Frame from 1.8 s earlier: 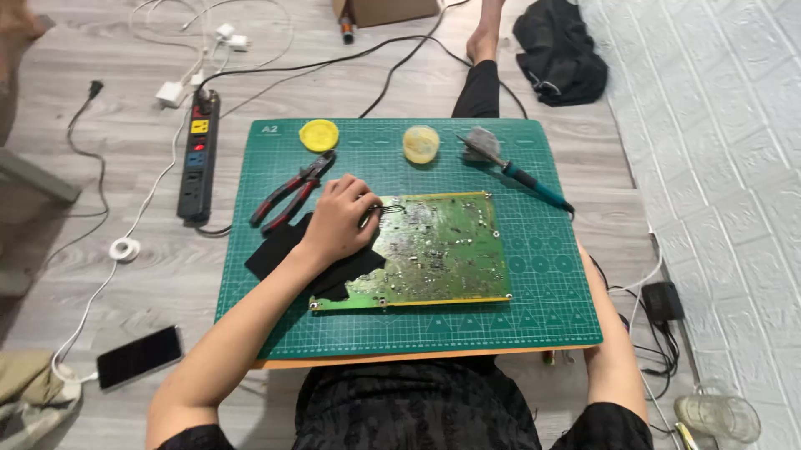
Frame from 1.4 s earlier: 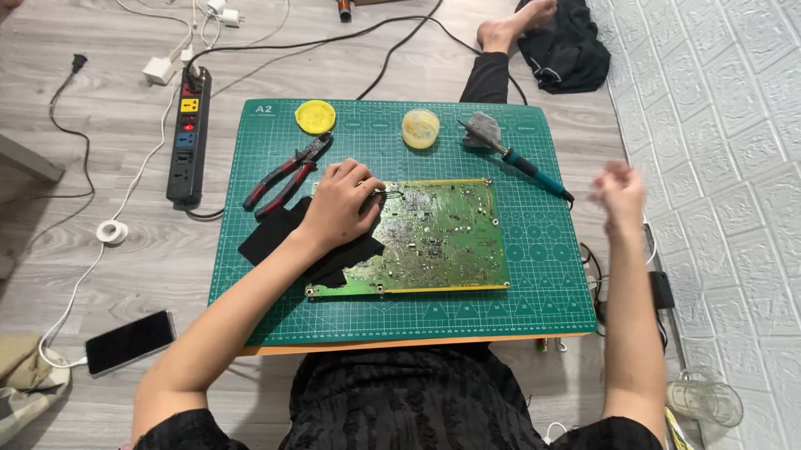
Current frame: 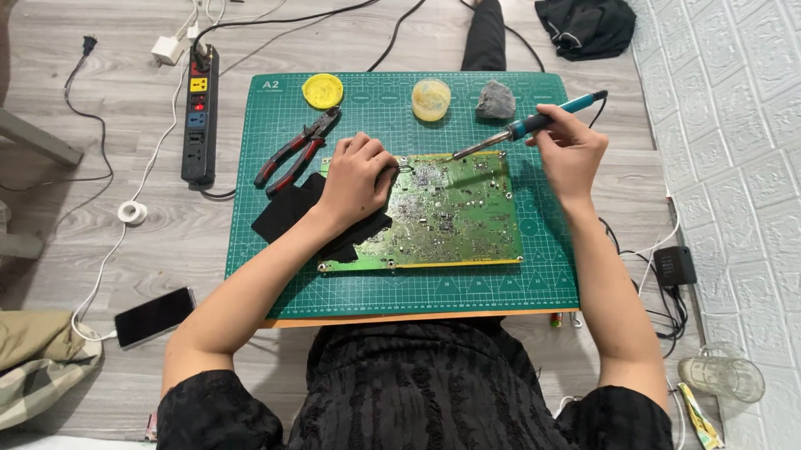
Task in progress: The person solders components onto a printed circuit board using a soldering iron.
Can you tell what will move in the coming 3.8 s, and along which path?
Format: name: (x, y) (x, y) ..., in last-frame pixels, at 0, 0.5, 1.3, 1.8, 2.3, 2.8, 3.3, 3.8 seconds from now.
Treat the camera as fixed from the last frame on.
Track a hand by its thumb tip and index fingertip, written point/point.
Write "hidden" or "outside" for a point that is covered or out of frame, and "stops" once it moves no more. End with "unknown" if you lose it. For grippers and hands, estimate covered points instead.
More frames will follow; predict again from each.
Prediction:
teal-handled soldering iron: (528, 126) (529, 130) (516, 140) (524, 134) (516, 135) (517, 139) stops
left hand: (393, 172)/(391, 168) (391, 168)/(388, 166) (386, 165)/(384, 159) (394, 160)/(384, 153) (394, 164)/(397, 158) stops
right hand: (539, 126)/(540, 104) (539, 131)/(542, 106) (536, 125)/(534, 121) (543, 120)/(553, 115) (531, 122)/(543, 112) (535, 125)/(545, 118) (537, 125)/(538, 129) (534, 125)/(535, 130)

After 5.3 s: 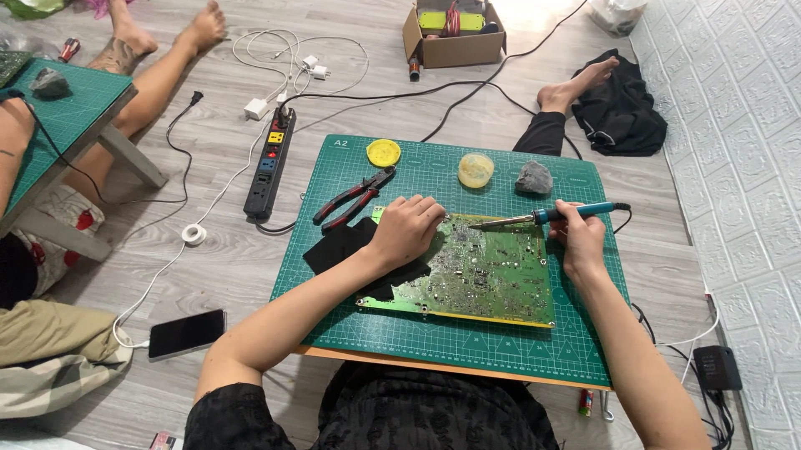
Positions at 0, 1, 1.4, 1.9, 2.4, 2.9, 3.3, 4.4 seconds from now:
teal-handled soldering iron: (547, 216) (549, 222) (550, 222) (550, 220) (548, 220) (565, 218) (599, 203) (579, 212)
right hand: (561, 202)/(561, 205) (557, 203)/(563, 218) (559, 204)/(563, 218) (560, 202)/(565, 217) (557, 203)/(563, 218) (569, 200)/(575, 213) (629, 188)/(605, 202) (607, 198)/(589, 211)

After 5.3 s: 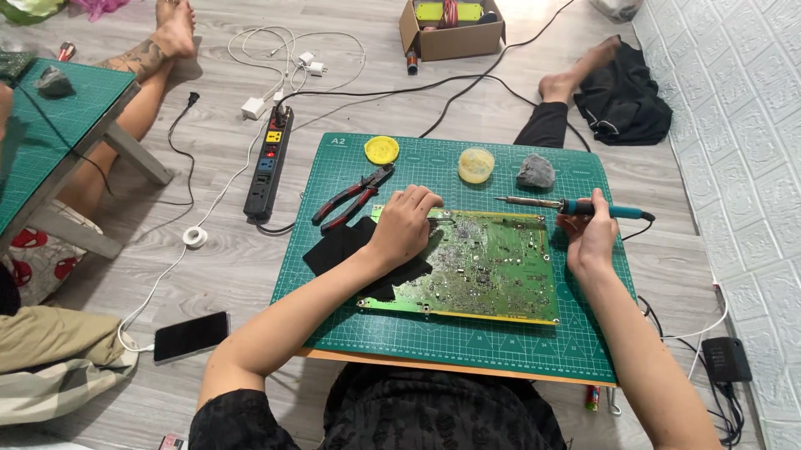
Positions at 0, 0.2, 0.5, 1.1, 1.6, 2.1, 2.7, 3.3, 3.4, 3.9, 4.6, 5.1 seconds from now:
black cloth: (363, 259) (363, 259) (363, 259) (363, 259) (363, 259) (363, 259) (363, 259) (363, 259) (363, 259) (380, 262) (405, 261) (405, 270)
left hand: (421, 217)/(437, 206) (420, 214)/(438, 203) (422, 213)/(438, 202) (421, 211)/(437, 202) (421, 215)/(439, 200) (421, 217)/(440, 202) (421, 217)/(439, 202) (396, 207)/(396, 188) (372, 215)/(365, 188) (368, 268)/(357, 238) (397, 266)/(416, 248) (405, 299)/(388, 279)
right hand: (601, 191)/(584, 203) (599, 192)/(582, 203) (597, 192)/(579, 203) (595, 194)/(578, 207) (600, 192)/(583, 205) (598, 193)/(581, 207) (597, 193)/(580, 206) (599, 194)/(583, 206) (602, 195)/(585, 207) (604, 205)/(584, 215) stops

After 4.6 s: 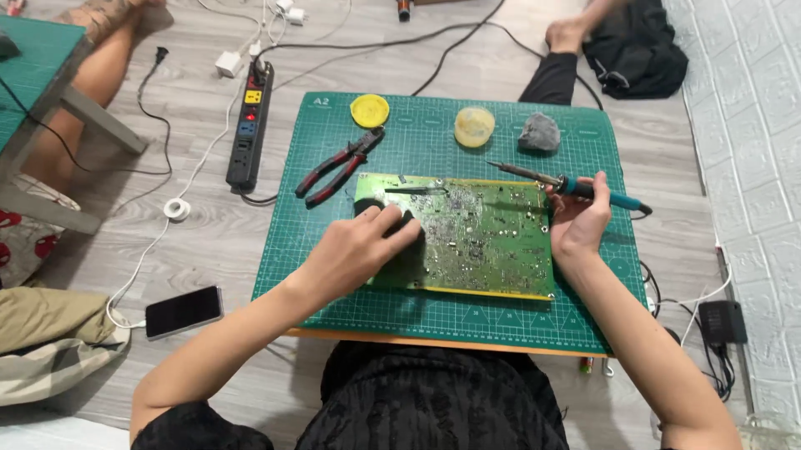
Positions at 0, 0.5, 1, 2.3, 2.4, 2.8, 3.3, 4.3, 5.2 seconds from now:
black cloth: (393, 240) (394, 249) (396, 227) (387, 249) (383, 245) (381, 249) (385, 254) stops
thin dark tweezers: (413, 191) (413, 191) (413, 191) (413, 191) (413, 191) (413, 191) (413, 191) (413, 191) (432, 184)
left hand: (386, 243)/(406, 224) (395, 278)/(377, 257) (376, 248)/(384, 242) (373, 254)/(382, 227) (369, 248)/(392, 215) (368, 244)/(381, 237) (381, 258)/(389, 246) (421, 178)/(426, 144) (422, 188)/(420, 184)
right hand: (606, 175)/(583, 184) (606, 173)/(583, 182) (604, 171)/(584, 181) (602, 170)/(582, 181) (602, 171)/(583, 182) (606, 172)/(585, 182) (603, 169)/(584, 180) (600, 168)/(580, 178) (586, 164)/(574, 177)

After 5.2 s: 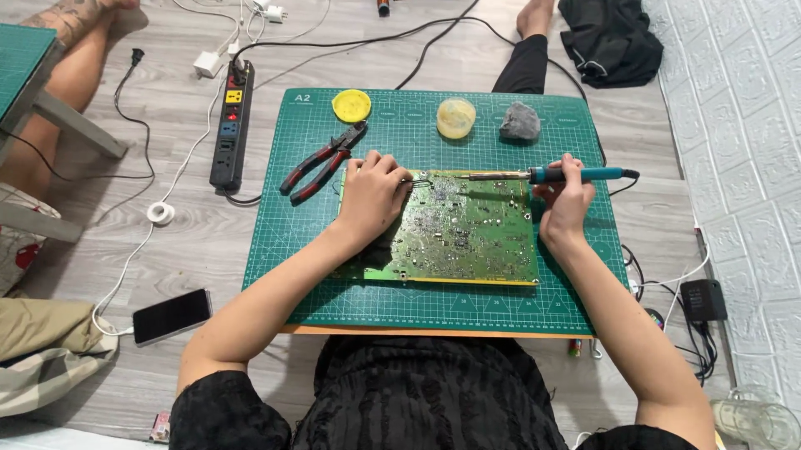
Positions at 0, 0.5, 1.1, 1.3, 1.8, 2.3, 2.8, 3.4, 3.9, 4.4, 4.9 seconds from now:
teal-handled soldering iron: (542, 175) (521, 178) (517, 177) (517, 178) (520, 178) (519, 178) (525, 175) (533, 174) stops
left hand: (409, 185)/(407, 181) (404, 184)/(404, 182) (406, 184)/(406, 181) (406, 186)/(406, 182) (405, 186)/(404, 183) (397, 186)/(404, 181) (396, 186)/(406, 180) (398, 179)/(411, 169) (415, 175)/(403, 177) (424, 182)/(417, 182) (414, 174)/(419, 160)
right hand: (570, 155)/(559, 168) (539, 162)/(536, 171) (529, 163)/(526, 170) (531, 163)/(527, 169) (534, 164)/(530, 172) (534, 164)/(531, 171) (544, 160)/(539, 168) (552, 157)/(547, 167) stops

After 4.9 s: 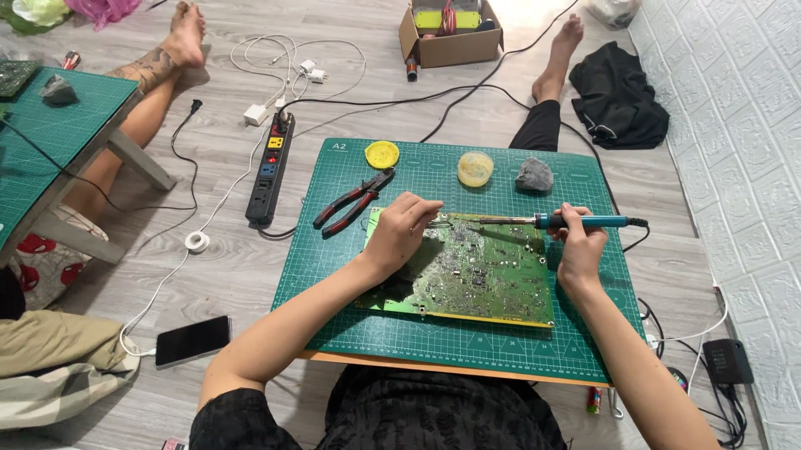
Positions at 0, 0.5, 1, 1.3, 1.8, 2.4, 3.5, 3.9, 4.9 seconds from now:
left hand: (434, 215)/(439, 203) (422, 213)/(426, 196) (427, 227)/(426, 220) (429, 226)/(427, 218) (429, 225)/(429, 219) (425, 224)/(422, 218) (424, 215)/(421, 208) (424, 213)/(421, 209) (437, 218)/(426, 215)

